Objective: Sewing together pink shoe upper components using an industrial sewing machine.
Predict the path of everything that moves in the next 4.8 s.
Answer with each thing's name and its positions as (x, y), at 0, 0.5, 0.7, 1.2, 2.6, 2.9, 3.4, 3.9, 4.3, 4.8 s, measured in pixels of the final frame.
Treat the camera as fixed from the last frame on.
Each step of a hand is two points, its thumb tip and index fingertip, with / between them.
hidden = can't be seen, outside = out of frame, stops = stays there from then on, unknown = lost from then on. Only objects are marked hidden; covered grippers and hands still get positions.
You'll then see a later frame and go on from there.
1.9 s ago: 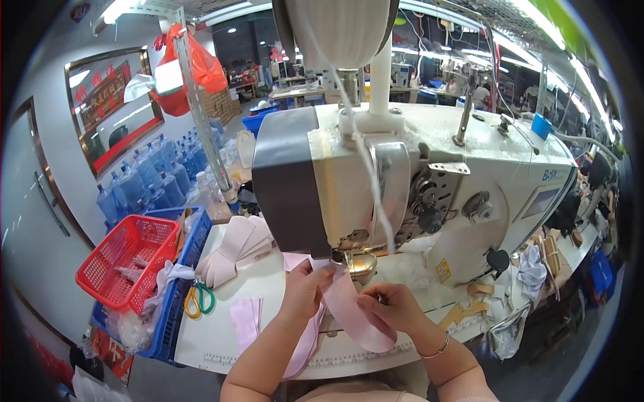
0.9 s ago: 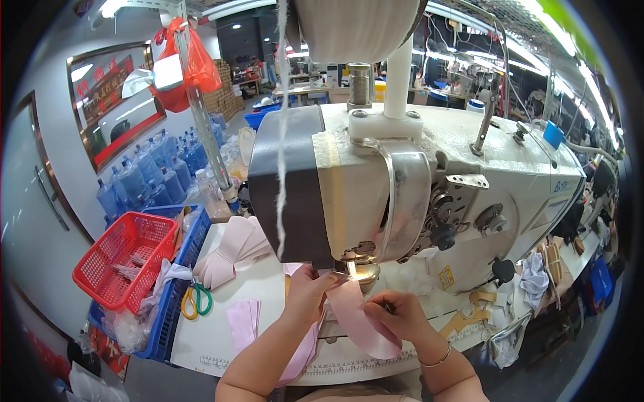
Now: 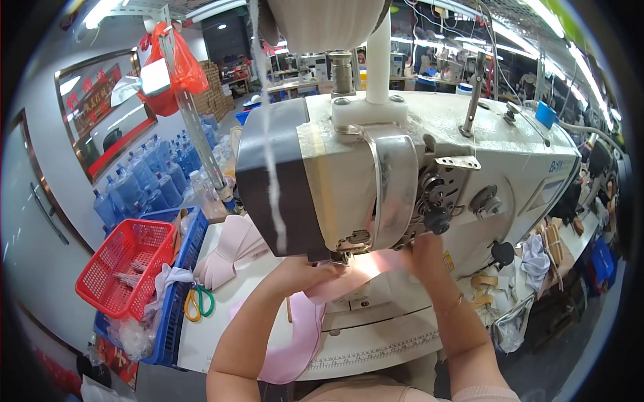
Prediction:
pink U-shaped shoe upper: (360, 271) (354, 287) (344, 288) (355, 284) (370, 320) (347, 296) (326, 343) (277, 276) (305, 253) (303, 253)
small dark thread snips: (384, 288) (380, 284) hidden hidden (408, 285) (424, 291) hidden hidden hidden (396, 273)
left hand: (343, 273)/(344, 258) (339, 270)/(344, 266) (335, 256)/(339, 262) (331, 257)/(339, 257) (343, 281)/(348, 280) (342, 280)/(346, 277) (320, 303)/(322, 280) (254, 246)/(256, 231) (281, 238)/(279, 231) (250, 399)/(247, 395)
right hand: (401, 243)/(401, 240) (380, 279)/(366, 266) (374, 299)/(361, 291) (380, 291)/(369, 283) (407, 276)/(395, 266) (422, 285)/(412, 275) (408, 304)/(402, 298) (401, 341)/(391, 332) (389, 351)/(385, 345) (398, 247)/(387, 248)

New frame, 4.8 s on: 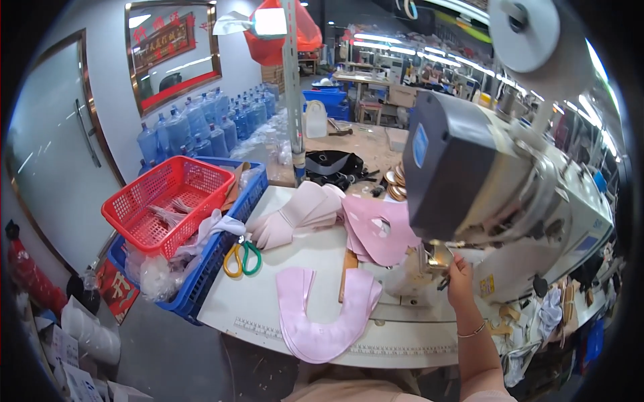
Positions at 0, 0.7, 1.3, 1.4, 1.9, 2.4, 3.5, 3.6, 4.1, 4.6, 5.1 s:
small dark thread snips: (444, 282) (426, 287) (447, 299) (450, 307) (439, 333) (426, 339) hidden hidden hidden (443, 324) (458, 292)
left hand: (251, 373)/(248, 369) (256, 371)/(256, 367) (295, 349)/(295, 343) (355, 301)/(355, 287) (417, 243)/(414, 229) (427, 245)/(422, 234) (419, 322)/(427, 319) (417, 317)/(424, 314) (403, 293)/(410, 290) (421, 252)/(426, 248) (423, 251)/(429, 245)
right hand: (453, 259)/(443, 257) (442, 256)/(435, 250) (460, 271)/(448, 270) (457, 286)/(447, 285) (427, 329)/(427, 324) (417, 335)/(416, 330) outside (475, 378)/(477, 366) (421, 319)/(426, 313) (435, 324)/(437, 317) (445, 281)/(450, 274)

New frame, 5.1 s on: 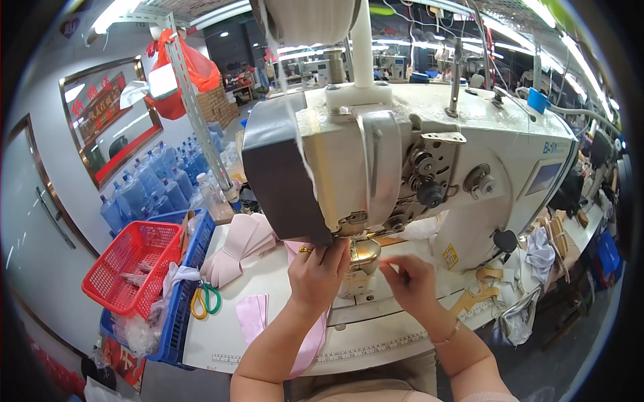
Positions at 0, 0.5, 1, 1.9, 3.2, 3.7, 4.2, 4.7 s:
pink U-shaped shoe upper: (310, 348) (310, 348) (310, 348) (310, 348) (310, 348) (310, 348) (310, 348) (289, 357)
small dark thread snips: (401, 274) (374, 250) (387, 276) (395, 266) (377, 254) (415, 277) hidden hidden
left hand: (344, 246)/(344, 239) (343, 245)/(342, 238) (353, 278)/(357, 269) (350, 251)/(348, 248) (352, 252)/(350, 245) (331, 245)/(325, 231) (255, 313)/(236, 308) (260, 330)/(231, 307)
right hand: (384, 268)/(386, 260) (359, 247)/(368, 251) (369, 273)/(370, 270) (375, 257)/(373, 256) (368, 248)/(370, 247) (403, 273)/(403, 272) (388, 348)/(382, 343) (384, 356)/(377, 343)

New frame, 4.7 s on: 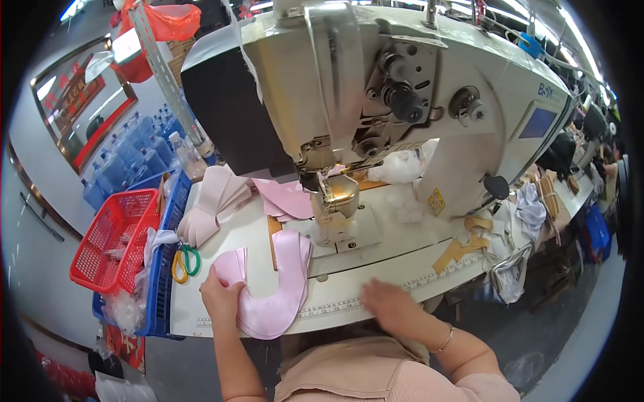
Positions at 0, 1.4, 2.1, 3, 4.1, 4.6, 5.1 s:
pink U-shaped shoe upper: (268, 316) (259, 256) (278, 299) (336, 248) (337, 204) (314, 217) (329, 222)
small dark thread snips: hidden (393, 247) (335, 291) (376, 236) hidden hidden hidden
left hand: (242, 289)/(211, 267) (271, 260)/(278, 246) (283, 294)/(280, 275) (313, 206)/(313, 195) (318, 203)/(318, 186) (315, 205)/(320, 197) (316, 204)/(324, 209)
right hand: (370, 310)/(363, 297) (374, 250)/(382, 248) (307, 303)/(307, 291) (350, 238)/(349, 240) (393, 175)/(396, 175) (351, 211)/(341, 200) (362, 226)/(346, 214)

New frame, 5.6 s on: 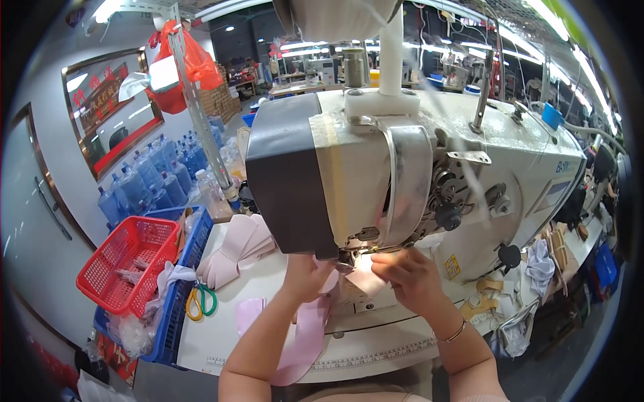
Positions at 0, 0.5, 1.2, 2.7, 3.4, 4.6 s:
pink U-shaped shoe upper: (352, 282) (327, 329) (376, 316) (298, 268) stops
pink U-shaped shoe upper: (298, 357) (298, 357) (298, 357) (283, 365) (281, 364) (376, 318)
small dark thread snips: hidden hidden hidden hidden (394, 328) (394, 296)
left hand: (334, 252)/(330, 246) (347, 273)/(348, 264) (355, 293)/(360, 293) (263, 328)/(245, 320) (260, 321)/(264, 312) (344, 267)/(344, 260)
right hand: (393, 275)/(379, 268) (394, 265)/(379, 254) (425, 286)/(419, 277) (414, 255)/(414, 253) (371, 335)/(373, 332) (375, 297)/(374, 297)

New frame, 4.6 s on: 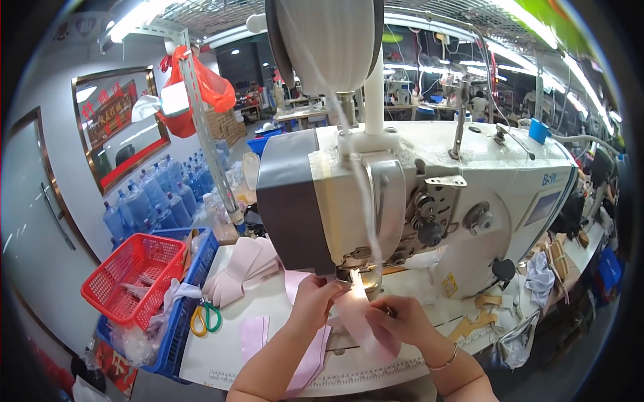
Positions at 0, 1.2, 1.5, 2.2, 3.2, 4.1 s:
pink U-shaped shoe upper: (366, 326) (376, 287) (357, 294) (361, 300) (335, 341) (309, 332)
small dark thread snips: (389, 312) (410, 270) hidden hidden hidden (457, 303)
left hand: (341, 285)/(342, 278) (338, 285)/(339, 272) (342, 289)/(345, 282) (340, 285)/(348, 292) (343, 285)/(344, 275) (284, 284)/(285, 275)
right hand: (372, 312)/(371, 312) (400, 275)/(400, 272) (381, 306)/(369, 297) (381, 303)/(372, 293) (386, 281)/(373, 271) (449, 302)/(450, 299)

